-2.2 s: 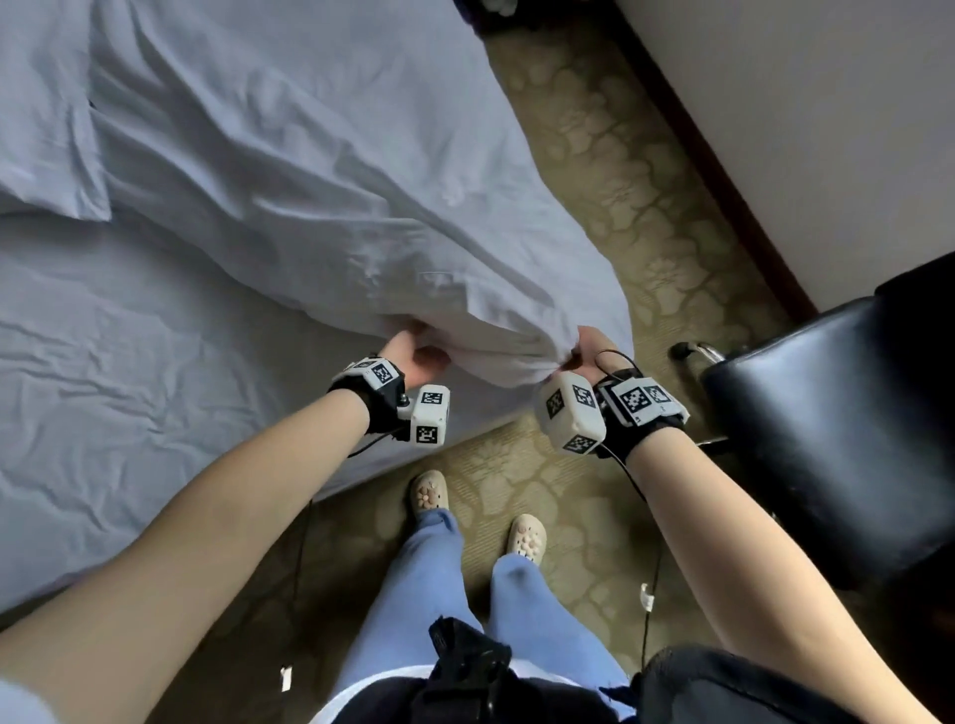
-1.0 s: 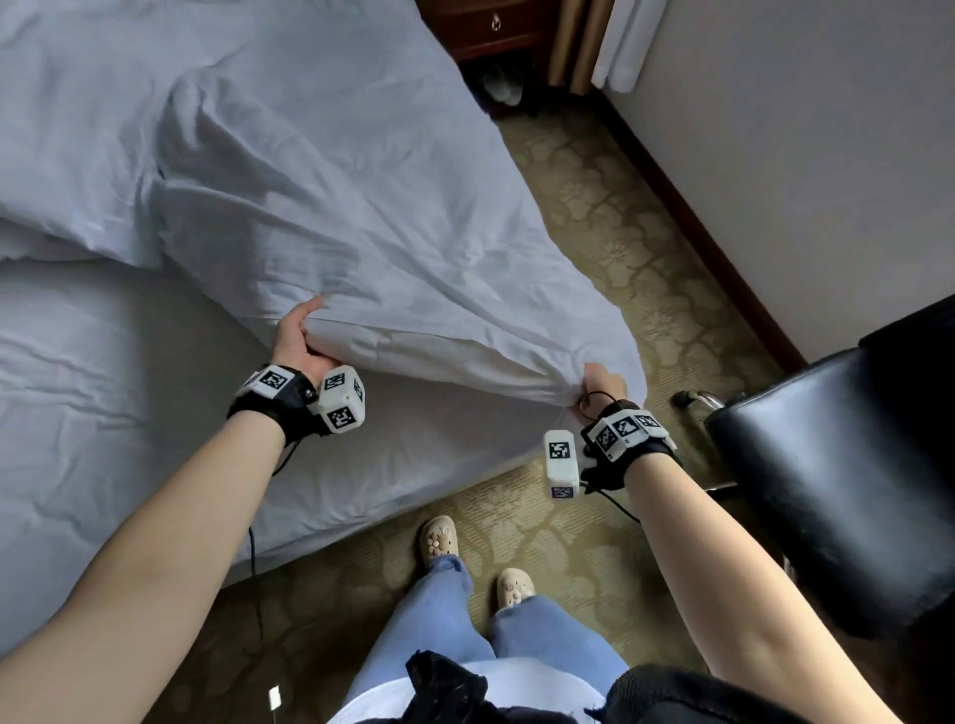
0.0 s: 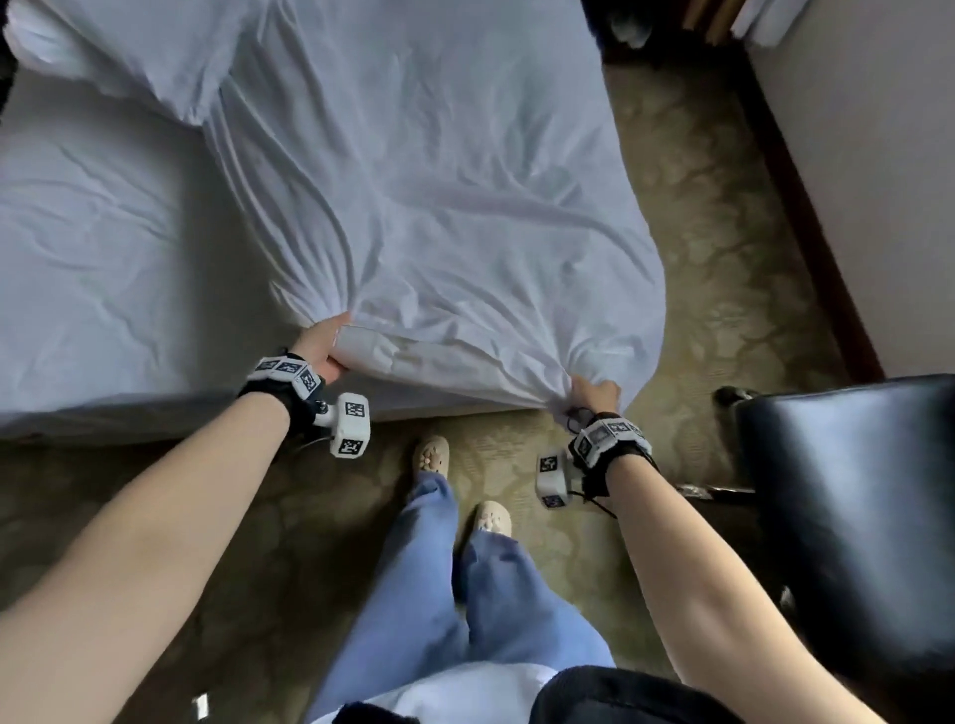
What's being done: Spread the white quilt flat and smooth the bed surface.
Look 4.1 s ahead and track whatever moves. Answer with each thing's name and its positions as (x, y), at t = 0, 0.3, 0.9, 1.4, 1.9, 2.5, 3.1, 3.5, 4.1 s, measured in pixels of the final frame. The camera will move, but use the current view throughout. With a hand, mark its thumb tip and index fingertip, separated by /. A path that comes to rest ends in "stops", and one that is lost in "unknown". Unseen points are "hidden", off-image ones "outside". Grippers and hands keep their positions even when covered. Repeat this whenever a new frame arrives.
white quilt: (418, 164) (448, 194) (450, 214) (477, 220) (425, 183) (334, 95) (327, 34) (356, 16) (372, 66)
left hand: (352, 314)/(365, 325) (351, 310)/(369, 319) (332, 323)/(334, 341) (542, 394)/(519, 400) (371, 254)/(394, 265) (297, 280)/(315, 278) (316, 149)/(327, 147) (344, 127)/(353, 120) (368, 228)/(374, 238)
right hand: (568, 379)/(575, 389) (571, 375)/(556, 382) (615, 377)/(605, 389) (631, 426)/(642, 437) (459, 353)/(432, 387) (447, 245)/(454, 253) (482, 187)/(477, 205) (474, 162)/(461, 207) (479, 185)/(477, 205)

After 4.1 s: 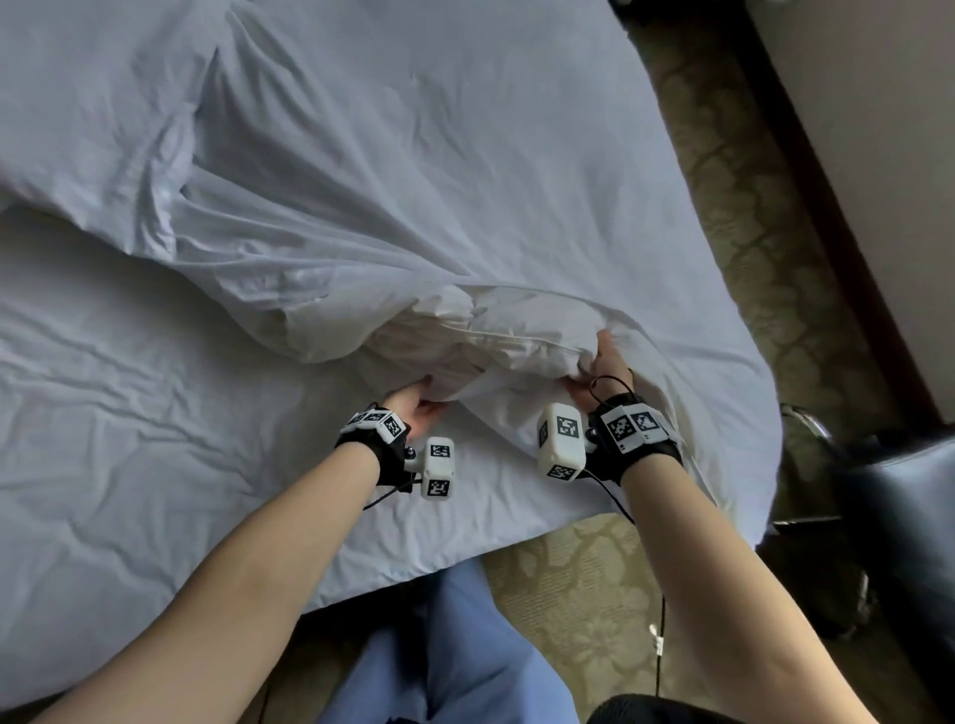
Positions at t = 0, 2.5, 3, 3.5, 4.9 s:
white quilt: (410, 164) (421, 307) (472, 327) (485, 332) (452, 357)
left hand: (434, 381)/(437, 383) (276, 459)/(269, 445) (365, 444)/(332, 393) (483, 455)/(486, 449) (425, 498)/(382, 499)

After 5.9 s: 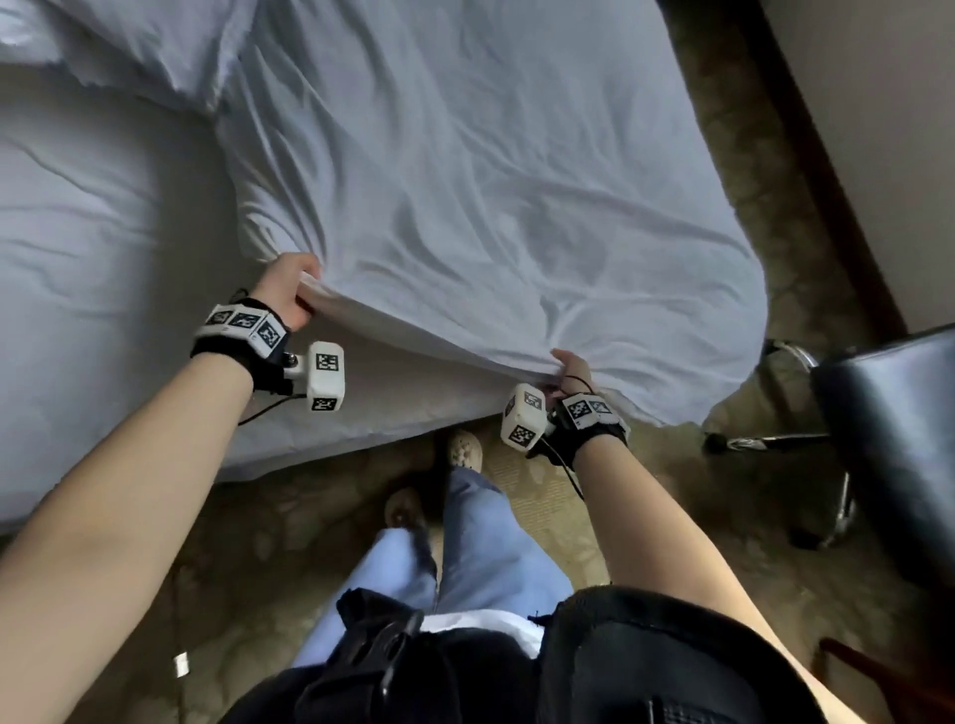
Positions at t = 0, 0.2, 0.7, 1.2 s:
white quilt: (485, 157) (453, 193) (443, 270) (480, 326)
left hand: (328, 284)/(314, 272) (299, 306)/(289, 300) (309, 431)/(300, 424) (337, 491)/(314, 474)
right hand: (548, 349)/(548, 372) (565, 370)/(556, 377) (576, 431)/(589, 433) (563, 508)/(579, 496)

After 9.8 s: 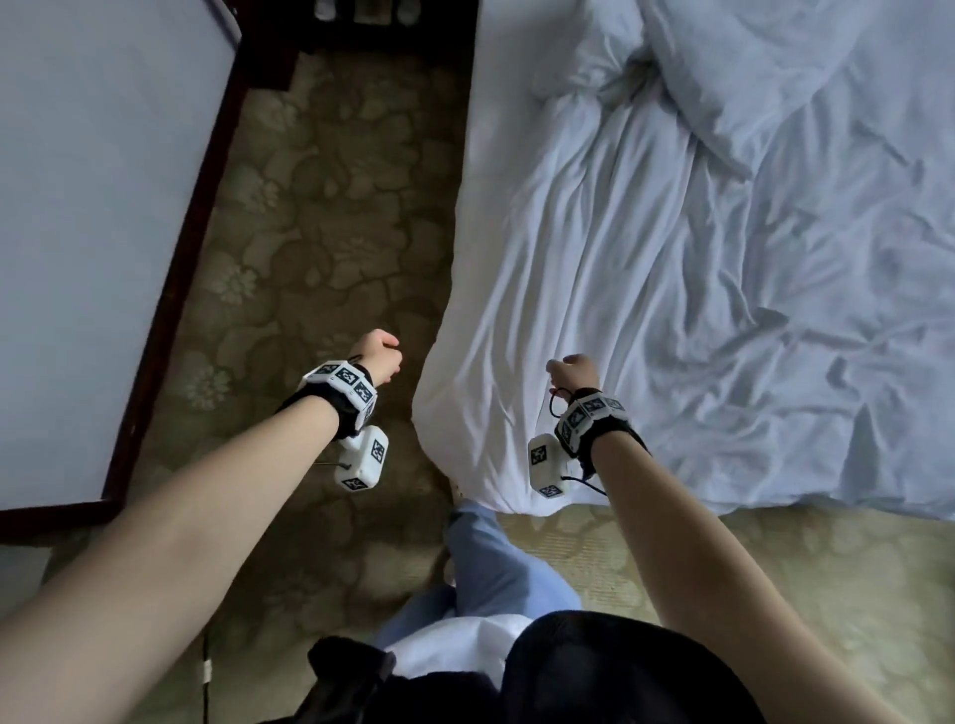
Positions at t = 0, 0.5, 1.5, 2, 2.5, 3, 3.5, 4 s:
white quilt: (716, 254) (716, 254) (643, 313) (638, 273) (592, 257) (570, 255) (699, 274) (699, 274)
left hand: (394, 358)/(397, 347) (468, 240)/(458, 222) (535, 180)/(518, 183) (473, 158)/(471, 157) (399, 176)/(408, 180) (358, 197)/(364, 205) (362, 44)/(365, 55) outside
right hand: (544, 370)/(547, 368) (549, 284)/(572, 278) (458, 290)/(449, 293) (474, 295)/(464, 275) (387, 297)/(404, 323) (320, 297)/(359, 320) (385, 142)/(391, 176) (483, 39)/(483, 67)

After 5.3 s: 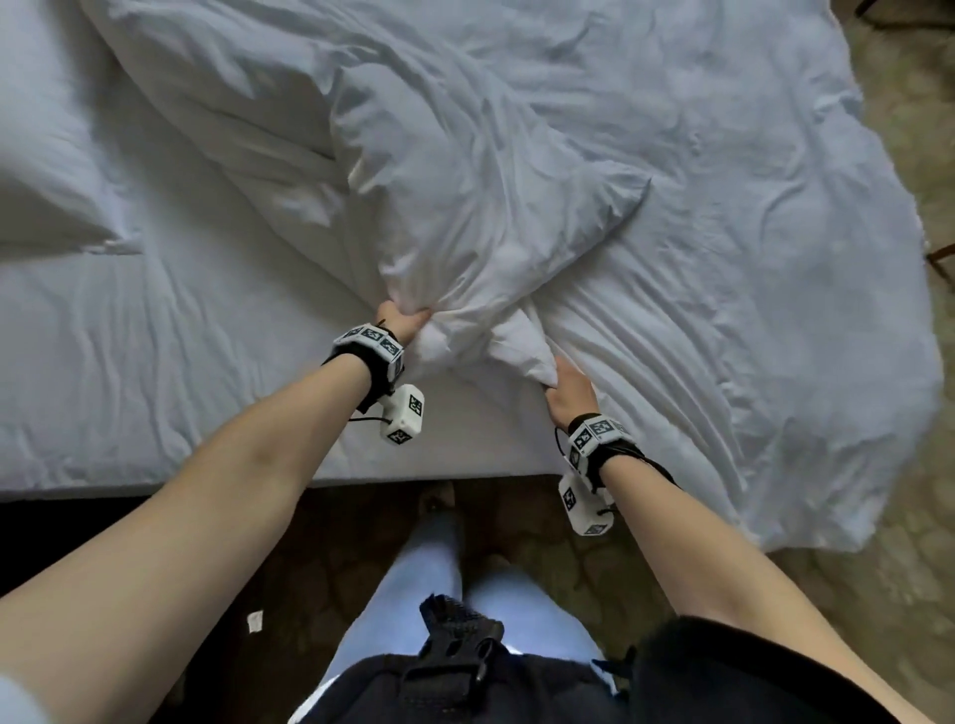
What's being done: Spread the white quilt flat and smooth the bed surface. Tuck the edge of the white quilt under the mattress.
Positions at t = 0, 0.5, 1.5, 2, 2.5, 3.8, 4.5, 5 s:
white quilt: (627, 224) (619, 247) (422, 380) (366, 384) (345, 308) (68, 268) outside outside
left hand: (432, 309)/(400, 310) (361, 336)/(351, 346) outside (109, 604)/(110, 585) (256, 468)/(246, 410) (165, 455)/(89, 363) outside outside
right hand: (555, 381)/(545, 363) (488, 463)/(496, 468) (330, 633)/(343, 611) (313, 563)/(320, 551) (393, 388)/(424, 354) (127, 375)/(120, 360) outside outside

